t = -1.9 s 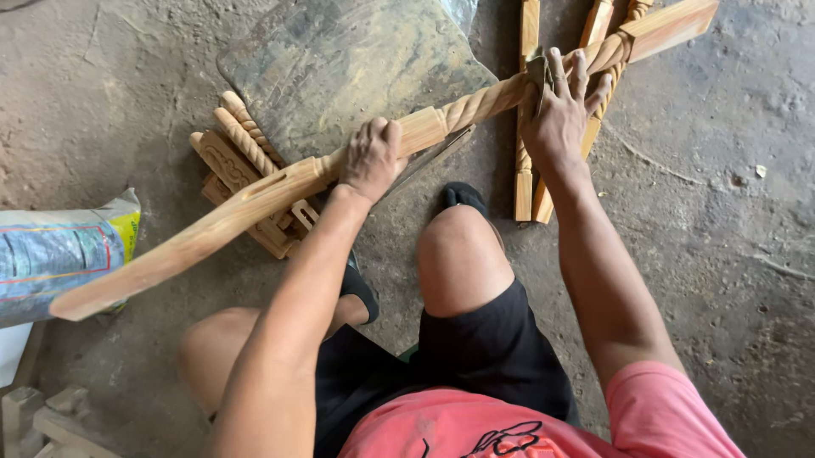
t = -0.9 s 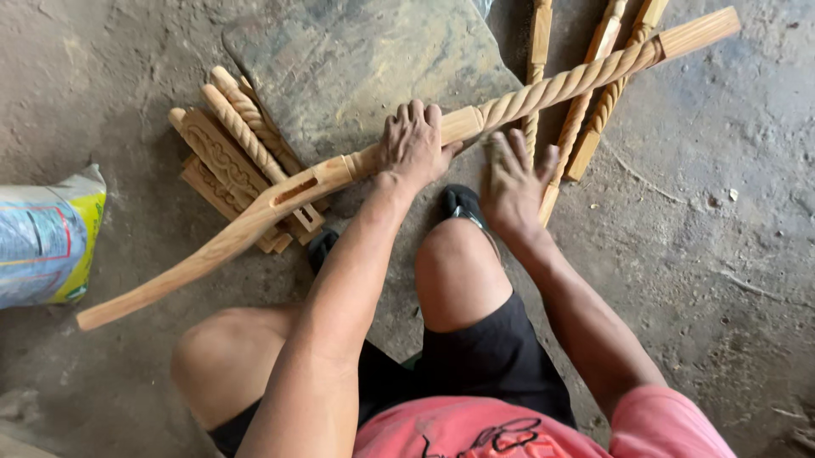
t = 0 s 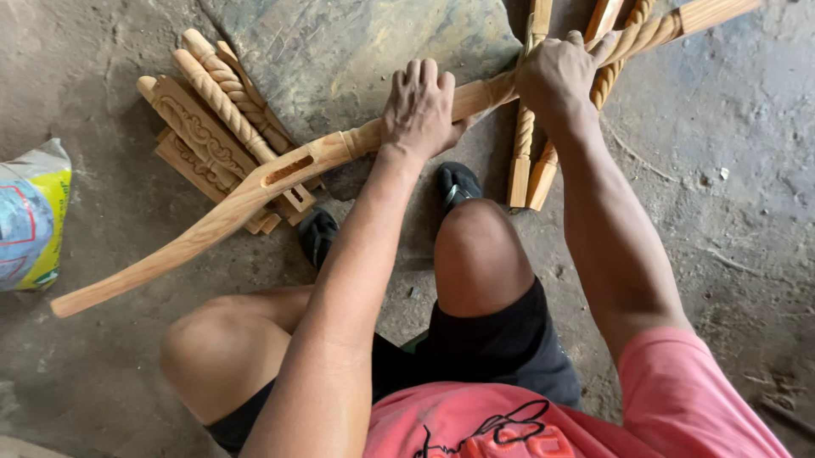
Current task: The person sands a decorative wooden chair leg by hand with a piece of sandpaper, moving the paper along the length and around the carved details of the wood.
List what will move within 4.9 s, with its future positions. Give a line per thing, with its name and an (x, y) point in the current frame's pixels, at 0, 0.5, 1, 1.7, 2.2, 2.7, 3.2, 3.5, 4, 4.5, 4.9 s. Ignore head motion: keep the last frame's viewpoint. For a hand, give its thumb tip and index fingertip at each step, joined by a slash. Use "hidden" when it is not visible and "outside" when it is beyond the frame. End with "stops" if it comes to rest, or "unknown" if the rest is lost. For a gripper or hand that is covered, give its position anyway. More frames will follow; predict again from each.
folded piece of sandpaper: (535, 46) (495, 95) (507, 68) (529, 65) (520, 73) (569, 51) (575, 57) (564, 64) (546, 76) (524, 129) (579, 52)
left hand: (466, 109)/(437, 88) (472, 110)/(444, 57) (467, 124)/(443, 54) (465, 122)/(444, 51) (461, 127)/(443, 57) (465, 130)/(445, 64) (463, 125)/(446, 57) (466, 123)/(447, 56) (461, 122)/(443, 60) (462, 126)/(448, 66) (462, 126)/(446, 71)
right hand: (515, 69)/(527, 76) (507, 90)/(505, 71) (497, 87)/(498, 65) (528, 89)/(535, 55) (525, 91)/(540, 55) (553, 80)/(562, 47) (564, 78)/(574, 47) (573, 73)/(587, 34) (558, 94)/(572, 52) (528, 140)/(536, 108) (556, 78)/(579, 49)

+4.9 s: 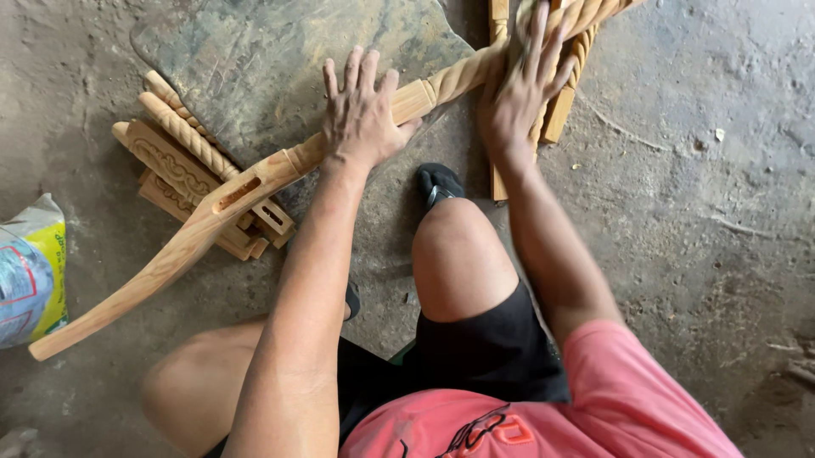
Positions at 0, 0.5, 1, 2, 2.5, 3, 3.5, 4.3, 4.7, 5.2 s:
long curved wooden chair leg with spiral carving: (331, 141) (330, 138) (331, 137) (328, 134) (320, 143) (321, 140) (321, 143) (289, 173) (302, 223) (307, 241)
folded piece of sandpaper: (521, 32) (500, 30) (537, 12) (558, 3) (575, 1) outside (512, 47) (607, 208) (654, 262) (637, 311)
left hand: (415, 124)/(390, 71) (413, 119)/(383, 64) (413, 118)/(389, 77) (409, 120)/(391, 41) (404, 121)/(379, 55) (403, 120)/(377, 81) (400, 125)/(376, 89) (369, 160)/(343, 127) (334, 283)/(291, 261) (342, 312)/(301, 289)
right hand: (503, 62)/(521, 28) (487, 61)/(501, 27) (523, 47)/(530, 14) outside outside (566, 4)/(558, 22) (520, 56)/(516, 29) (600, 205)/(589, 205) (637, 265)/(626, 250) (613, 313)/(608, 297)

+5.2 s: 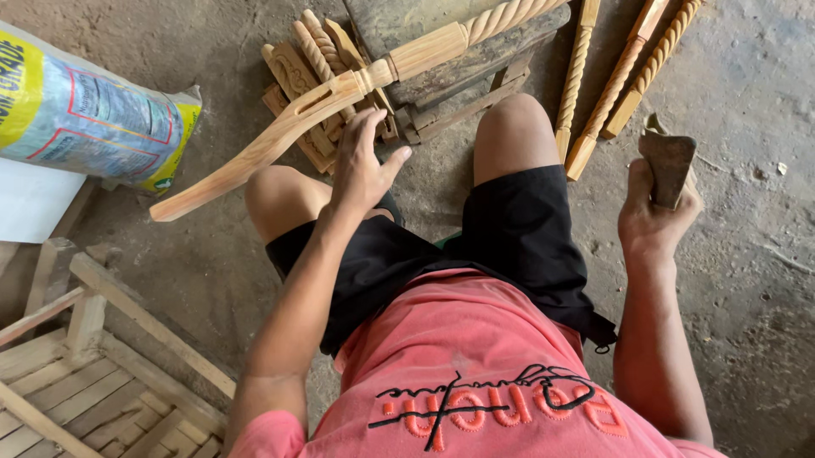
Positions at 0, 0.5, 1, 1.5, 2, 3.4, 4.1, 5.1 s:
long curved wooden chair leg with spiral carving: (397, 66) (376, 55) (401, 35) (396, 30) (406, 29) (399, 34) stops
folded piece of sandpaper: (666, 163) (657, 148) outside outside outside hidden hidden outside
left hand: (405, 149)/(381, 112) (432, 62)/(412, 16) (469, 41)/(451, 15) (458, 37)/(448, 6) (469, 56)/(455, 23) (508, 35)/(486, 14) stops
right hand: (643, 166)/(640, 154) (618, 152)/(639, 136) (484, 8)/outside outside outside unknown

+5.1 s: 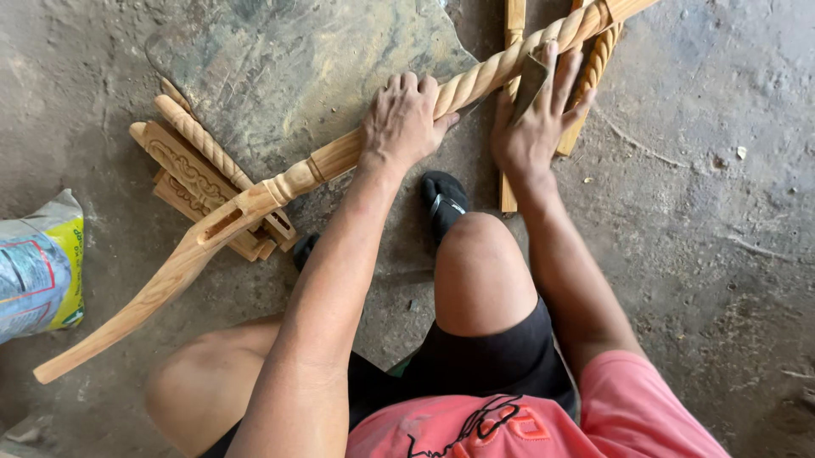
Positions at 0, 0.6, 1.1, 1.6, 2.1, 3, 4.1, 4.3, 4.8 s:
long curved wooden chair leg with spiral carving: (325, 163) (323, 160) (319, 163) (322, 167) (326, 166) (322, 136) (357, 238) stops
folded piece of sandpaper: (530, 83) (583, 78) (558, 98) (569, 40) (583, 41) (625, 275) (631, 317) (623, 312) (558, 248)
left hand: (458, 117)/(427, 92) (458, 117)/(429, 91) (453, 112)/(427, 83) (455, 125)/(429, 103) (457, 113)/(429, 94) (359, 179)/(329, 134) outside outside/(576, 451) (436, 206)/(404, 169)
right hand: (525, 71)/(558, 36) (567, 72)/(567, 39) (548, 97)/(549, 62) (570, 50)/outside (587, 21)/outside (618, 271)/(608, 261) (599, 320)/(601, 306) (595, 314)/(597, 300) (543, 257)/(546, 247)

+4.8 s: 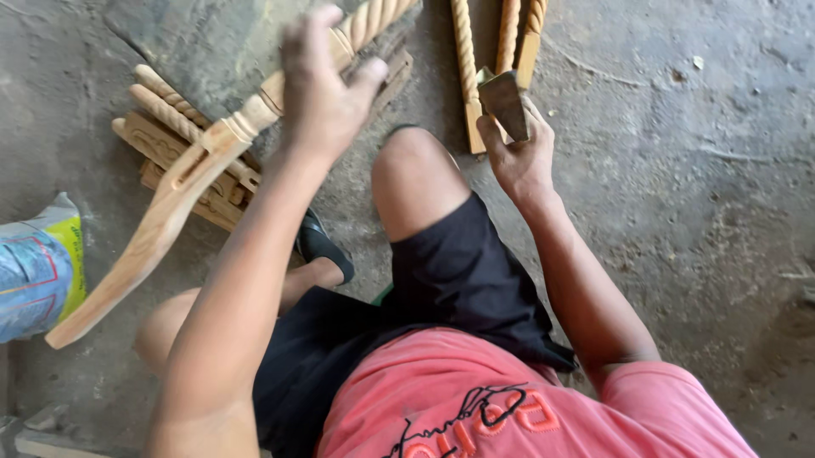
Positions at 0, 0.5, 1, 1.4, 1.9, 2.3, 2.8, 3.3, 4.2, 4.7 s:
long curved wooden chair leg with spiral carving: (280, 87) (283, 101) (269, 100) (276, 94) (275, 95) (274, 102) (271, 96) (267, 92) (268, 98) (237, 101)
folded piece of sandpaper: (503, 102) outside outside outside (361, 32) (358, 45) (408, 4) outside (516, 21) (500, 92)
left hand: (373, 68)/(332, 25) (385, 48)/(361, 29) (384, 40)/(353, 27) (369, 79)/(328, 52) (367, 79)/(329, 51) (359, 83)/(327, 57) (360, 78)/(327, 52) (364, 81)/(324, 54) (358, 85)/(319, 59) (368, 67)/(336, 44)
right hand: (490, 114)/(492, 105) outside (431, 4)/outside outside (373, 42)/(365, 38) (354, 62)/(343, 33) outside outside (513, 19)/outside (515, 93)/(509, 86)

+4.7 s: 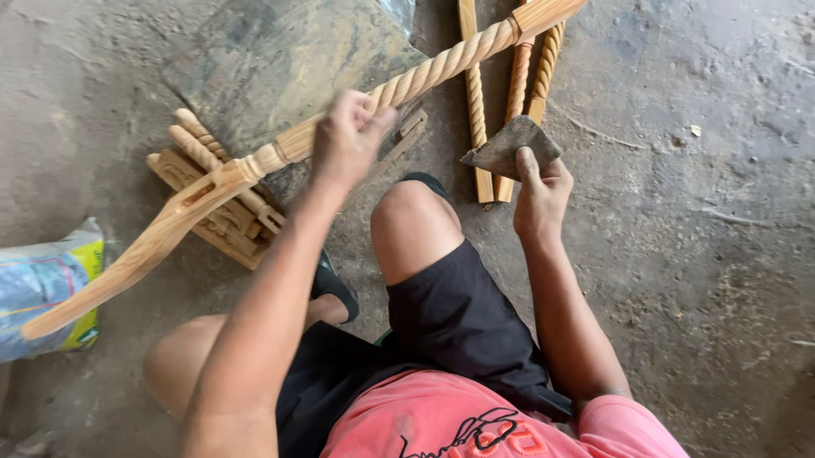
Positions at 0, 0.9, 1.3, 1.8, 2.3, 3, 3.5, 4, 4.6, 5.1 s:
long curved wooden chair leg with spiral carving: (290, 145) (301, 144) (301, 144) (301, 144) (264, 164) (261, 163) stops
folded piece of sandpaper: (512, 149) (528, 161) (523, 184) (535, 124) (481, 38) (479, 31) (425, 86) (486, 41) (485, 55) (490, 30)
left hand: (399, 122)/(374, 103) (517, 177)/(518, 182) (498, 174)/(514, 170) (458, 118)/(436, 73) (405, 112)/(371, 106) (415, 118)/(381, 95) (411, 118)/(374, 60) (410, 115)/(380, 53) (407, 119)/(391, 72) (409, 121)/(388, 65)
right hand: (526, 151)/(520, 144) (517, 196)/(525, 171) (508, 228)/(518, 159) (519, 125)/(519, 114) (475, 44)/(477, 43) (456, 73)/(452, 55) (433, 80)/(429, 48) (483, 34)/(487, 52) (473, 54)/(477, 49) (491, 23)/(487, 21)

